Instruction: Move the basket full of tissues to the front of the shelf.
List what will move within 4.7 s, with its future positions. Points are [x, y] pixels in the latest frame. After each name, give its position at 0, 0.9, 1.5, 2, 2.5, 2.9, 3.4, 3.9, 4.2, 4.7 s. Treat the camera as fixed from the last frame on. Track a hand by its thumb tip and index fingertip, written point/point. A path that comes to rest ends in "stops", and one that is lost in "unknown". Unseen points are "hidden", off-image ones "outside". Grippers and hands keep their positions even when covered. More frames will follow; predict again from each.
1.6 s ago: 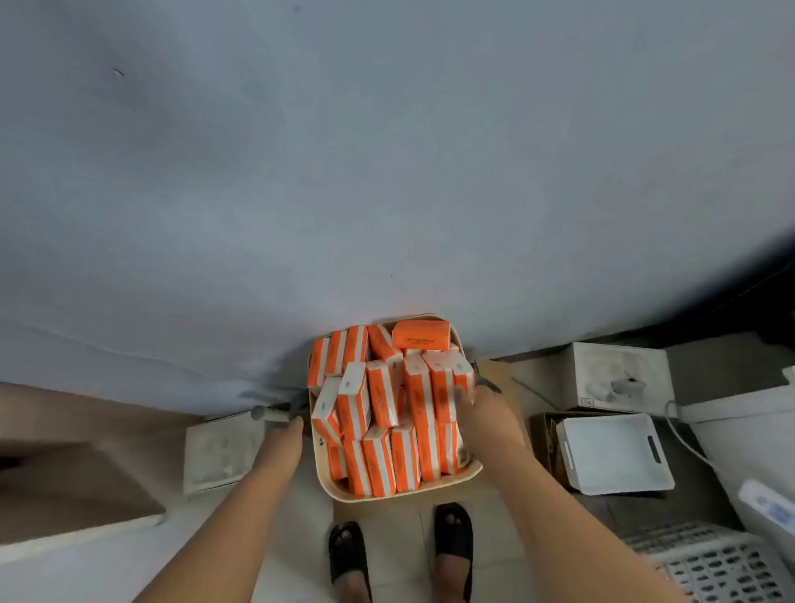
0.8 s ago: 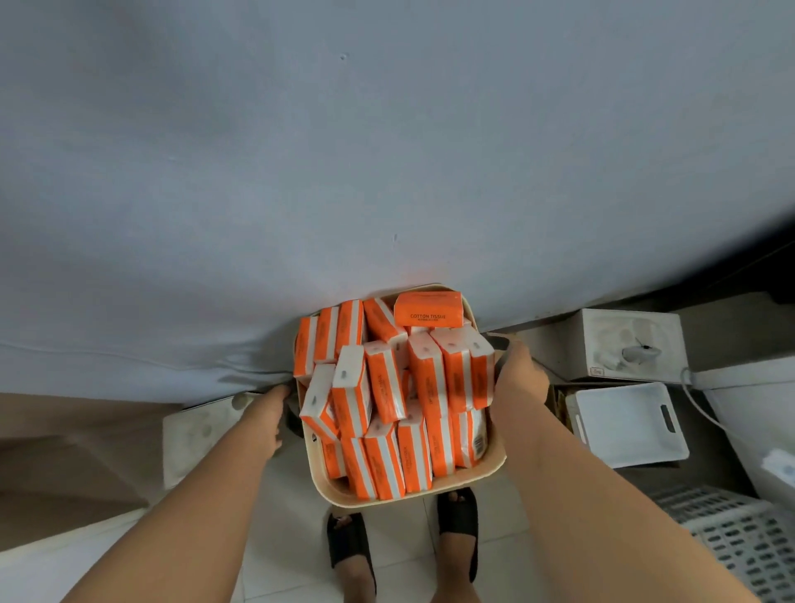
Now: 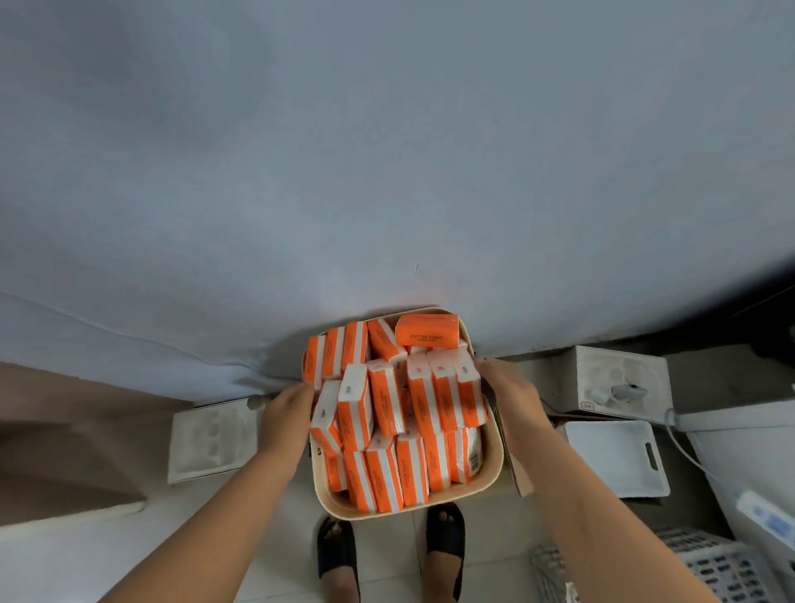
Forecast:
beige basket of tissue packs: [401, 416] outside outside hidden hidden hidden hidden hidden hidden hidden
orange tissue pack: [427, 331] outside hidden hidden hidden hidden hidden hidden hidden hidden
left hand: [313, 384]/[326, 399] outside unknown
right hand: [475, 362]/[469, 380] outside outside outside unknown

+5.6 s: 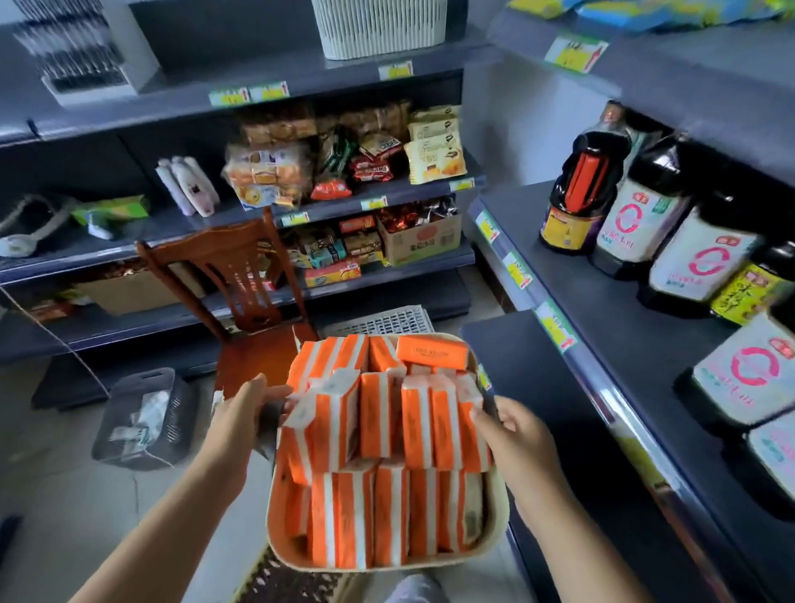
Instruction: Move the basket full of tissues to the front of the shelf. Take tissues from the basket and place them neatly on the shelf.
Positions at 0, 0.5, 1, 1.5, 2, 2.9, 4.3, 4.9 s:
beige basket of tissue packs: [388, 454] [396, 343] [398, 322] [389, 342] [417, 415] [423, 421] [419, 433] [419, 433]
orange tissue pack: [432, 352] [425, 285] [432, 277] [440, 318] [458, 403] [461, 429] [470, 417] [502, 483]
orange tissue pack: hidden hidden hidden hidden hidden hidden [439, 395] [478, 463]
left hand: [258, 376]/[292, 394] [306, 312]/[329, 331] [330, 297]/[347, 316] [358, 310]/[359, 326] [398, 363]/[398, 371] [435, 384]/[431, 381] [435, 391]/[434, 386] [478, 447]/[475, 444]
right hand: [473, 408]/[470, 415] [456, 320]/[452, 332] [459, 310]/[458, 328] [448, 360]/[447, 362] [446, 455]/[447, 466] [441, 449]/[438, 454] [472, 428]/[473, 430] [505, 483]/[505, 490]

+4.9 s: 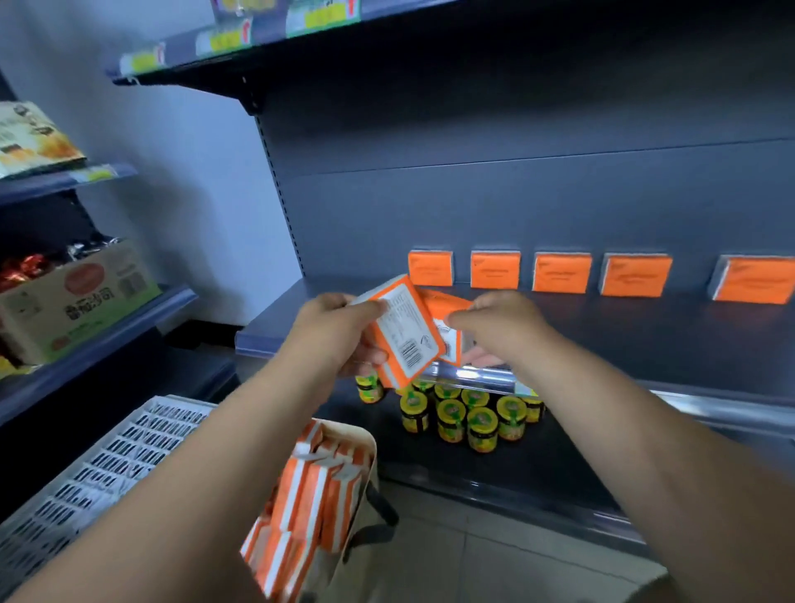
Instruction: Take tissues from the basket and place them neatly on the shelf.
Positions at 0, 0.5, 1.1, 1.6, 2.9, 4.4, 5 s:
orange tissue pack: [447, 326] [538, 279] [566, 266] [529, 269] [489, 272] [491, 282] [494, 280]
orange tissue pack: [400, 331] [484, 295] [492, 277] [460, 265] [433, 274] [425, 275] [425, 275]
left hand: [380, 302]/[372, 311] [486, 301]/[477, 300] [511, 277]/[465, 279] [457, 270]/[442, 248] [435, 259]/[434, 251] [474, 277]/[474, 272] [439, 297]/[429, 287]
right hand: [450, 321]/[459, 327] [561, 286]/[560, 295] [594, 266]/[589, 270] [548, 268]/[544, 272] [502, 277]/[504, 258] [517, 280]/[517, 271] [446, 279]/[455, 259]

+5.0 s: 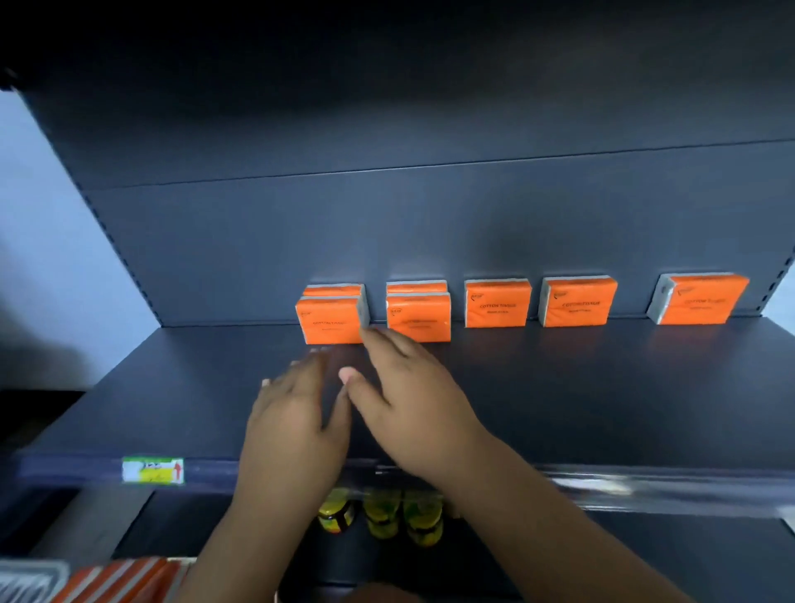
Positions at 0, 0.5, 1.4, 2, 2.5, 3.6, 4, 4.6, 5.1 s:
orange tissue pack: hidden hidden outside outside [238, 413] [479, 375] [494, 319] [547, 278] [529, 305]
orange tissue pack: hidden hidden outside [71, 552] [341, 432] [601, 334] [587, 302] [610, 277] [612, 284]
left hand: [342, 386]/[328, 362] outside outside outside [196, 440]/[220, 432] [454, 367]/[468, 359] [458, 304]/[461, 314] [523, 306]/[515, 264] [504, 319]/[514, 298]
right hand: [349, 364]/[363, 321] outside outside [96, 539]/[114, 507] [383, 397]/[388, 423] [617, 344]/[612, 340] [575, 320]/[573, 313] [593, 294]/[620, 286] [589, 290]/[593, 301]

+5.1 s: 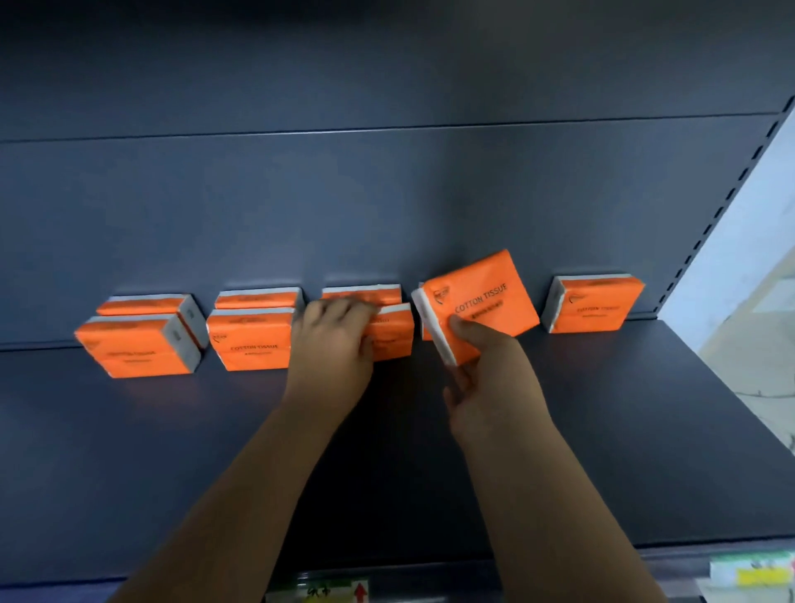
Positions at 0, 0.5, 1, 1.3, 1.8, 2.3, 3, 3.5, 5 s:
orange tissue pack: [376, 332] [371, 333] [354, 334] stops
orange tissue pack: [477, 306] [475, 314] [480, 299] [481, 305] [472, 332] [470, 333] [473, 329] [470, 330] [467, 312]
left hand: [358, 344]/[373, 314] [338, 353]/[355, 318] [426, 298]/[440, 295] [435, 324]/[440, 293] [451, 353]/[458, 306] [455, 360]/[453, 310] [447, 372]/[442, 306] [446, 365]/[431, 307] [126, 483]/[54, 400]
right hand: [445, 317]/[458, 323] [445, 314]/[475, 332] [454, 308]/[515, 303] [478, 335]/[509, 322] [480, 342]/[482, 352] [465, 338]/[471, 346] [454, 338]/[461, 335] [456, 342]/[474, 338] [137, 465]/[223, 376]

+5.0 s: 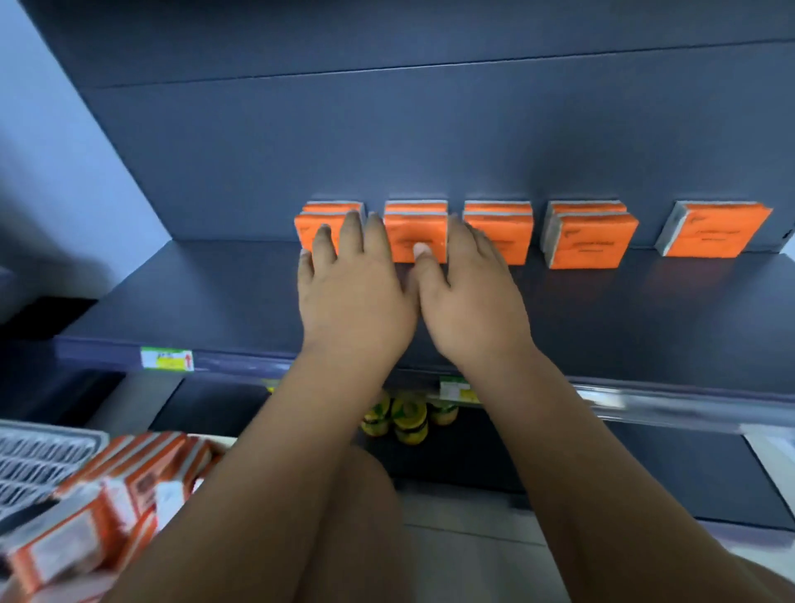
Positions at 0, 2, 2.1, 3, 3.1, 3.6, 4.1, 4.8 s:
orange tissue pack: hidden [173, 574] [170, 579] [72, 377] [90, 351] [352, 238] [571, 219] [629, 265]
orange tissue pack: hidden hidden hidden [198, 353] [221, 337] [433, 287] [636, 272] [734, 248]
left hand: [413, 258]/[367, 213] [178, 513]/[203, 502] [184, 512]/[201, 505] [89, 407]/[87, 380] [119, 386]/[100, 347] [365, 314]/[266, 205] [569, 266]/[568, 229] [596, 263]/[590, 228]

